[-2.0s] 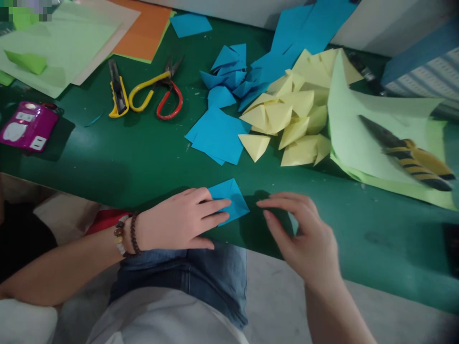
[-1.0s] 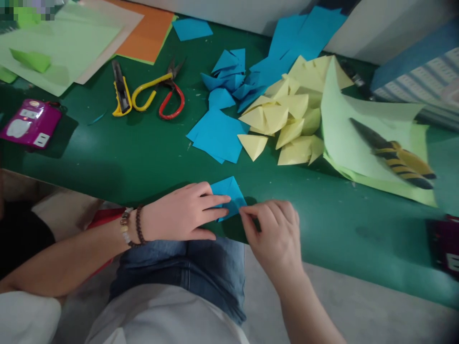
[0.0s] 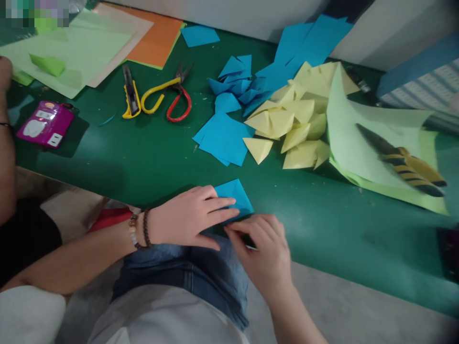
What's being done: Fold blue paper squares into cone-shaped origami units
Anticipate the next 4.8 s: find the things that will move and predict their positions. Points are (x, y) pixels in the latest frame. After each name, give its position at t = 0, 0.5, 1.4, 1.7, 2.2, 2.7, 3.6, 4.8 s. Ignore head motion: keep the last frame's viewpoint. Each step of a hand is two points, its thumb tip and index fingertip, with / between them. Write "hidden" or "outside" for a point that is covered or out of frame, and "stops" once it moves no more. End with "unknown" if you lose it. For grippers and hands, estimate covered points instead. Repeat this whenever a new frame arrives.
blue origami paper: (234, 201) (230, 205) (233, 216) (233, 217) stops
left hand: (223, 248)/(238, 212) (214, 202)/(238, 201) (230, 214)/(228, 212) (230, 214)/(231, 211) (233, 215)/(240, 202) (232, 215)/(237, 202) (232, 214)/(244, 196) (231, 215)/(249, 198)
right hand: (232, 225)/(233, 231) (248, 216)/(242, 209) (249, 216)/(243, 204) (246, 217)/(237, 204) (248, 216)/(242, 204) (242, 217)/(238, 206) (239, 218)/(239, 205) (253, 223)/(243, 207)

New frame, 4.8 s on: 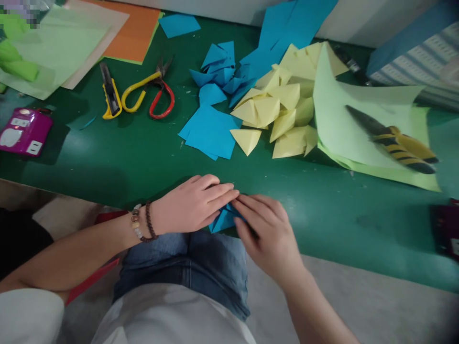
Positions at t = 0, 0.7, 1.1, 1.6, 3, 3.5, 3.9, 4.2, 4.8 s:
blue origami paper: (225, 215) (228, 213) (227, 212) (227, 211) (225, 209) (225, 208) (226, 199) (236, 137) (237, 142)
left hand: (221, 210)/(238, 191) (223, 209)/(232, 195) (223, 209)/(232, 195) (217, 208)/(234, 205) (209, 237)/(233, 219) (210, 238)/(235, 215) (230, 216)/(252, 185) (244, 138)/(241, 133) (250, 121)/(225, 141)
right hand: (244, 216)/(232, 201) (241, 192)/(236, 196) (246, 200)/(242, 207) (244, 198)/(247, 197) (240, 207)/(255, 198) (244, 218)/(253, 203) (245, 199)/(251, 202) (255, 124)/(261, 117) (245, 128)/(253, 113)

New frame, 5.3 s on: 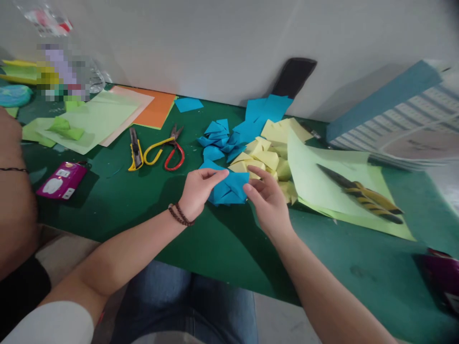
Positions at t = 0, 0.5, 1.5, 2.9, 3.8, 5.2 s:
blue origami paper: (231, 186) (237, 177) (244, 185) (239, 191) (242, 192) (244, 200)
left hand: (234, 170)/(226, 179) (230, 168)/(225, 172) (241, 191)/(230, 193) (233, 192)/(235, 184) (237, 178)/(225, 194) (236, 183)/(227, 196)
right hand: (242, 184)/(247, 168) (241, 188)/(253, 165) (252, 190)/(257, 170) (260, 192)/(257, 178) (254, 186)/(256, 170) (251, 200)/(239, 191)

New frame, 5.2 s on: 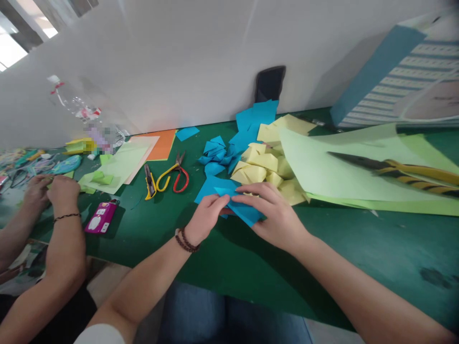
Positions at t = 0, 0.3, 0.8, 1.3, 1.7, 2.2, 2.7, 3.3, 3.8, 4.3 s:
left hand: (230, 193)/(228, 207) (232, 195)/(237, 193) (235, 198)/(233, 193) (234, 195)/(233, 195) (234, 195)/(233, 194) (236, 199)/(235, 201) (234, 198)/(239, 203) (231, 198)/(224, 179) (232, 207)/(239, 184) (232, 205)/(233, 183)
right hand: (251, 206)/(234, 200) (257, 201)/(248, 195) (265, 202)/(241, 201) (259, 204)/(237, 205) (261, 203)/(243, 204) (252, 207)/(237, 209) (255, 209)/(239, 212) (253, 205)/(239, 205) (249, 201)/(245, 195) (248, 201)/(240, 180)

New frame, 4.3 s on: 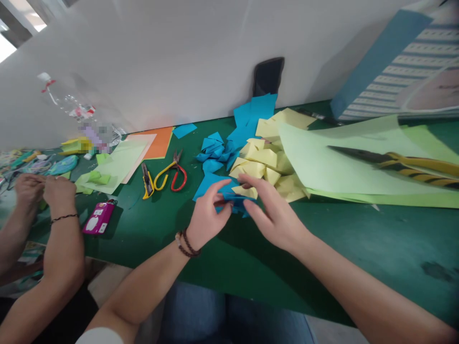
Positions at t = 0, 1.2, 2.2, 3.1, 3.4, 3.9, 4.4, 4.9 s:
left hand: (231, 202)/(231, 181) (233, 198)/(232, 185) (233, 202)/(235, 190) (231, 198)/(234, 185) (231, 198)/(236, 185) (232, 196)/(233, 195) (232, 195)/(232, 192) (229, 193)/(233, 192)
right hand: (247, 198)/(238, 176) (249, 194)/(242, 188) (238, 200)/(236, 196) (240, 201)/(235, 190) (240, 195)/(236, 188) (239, 195)/(237, 191) (246, 197)/(240, 197) (242, 192)/(239, 187)

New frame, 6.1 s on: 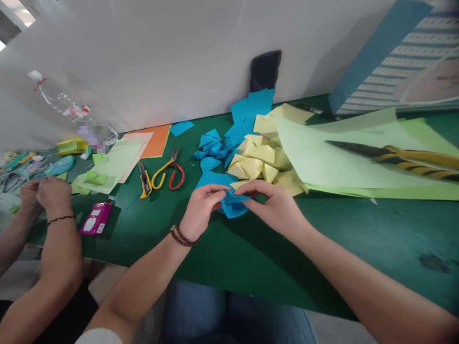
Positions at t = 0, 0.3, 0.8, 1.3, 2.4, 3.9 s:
blue origami paper: (234, 203) (230, 203) (235, 207) (236, 206) (231, 198) (232, 191)
left hand: (229, 192)/(229, 189) (227, 190)/(228, 189) (234, 195)/(233, 195) (235, 196)/(237, 195) (228, 197)/(233, 190) (230, 193)/(228, 172)
right hand: (244, 197)/(235, 194) (236, 202)/(231, 197) (239, 199)/(234, 192) (241, 196)/(244, 202) (240, 198)/(238, 197) (242, 197)/(246, 174)

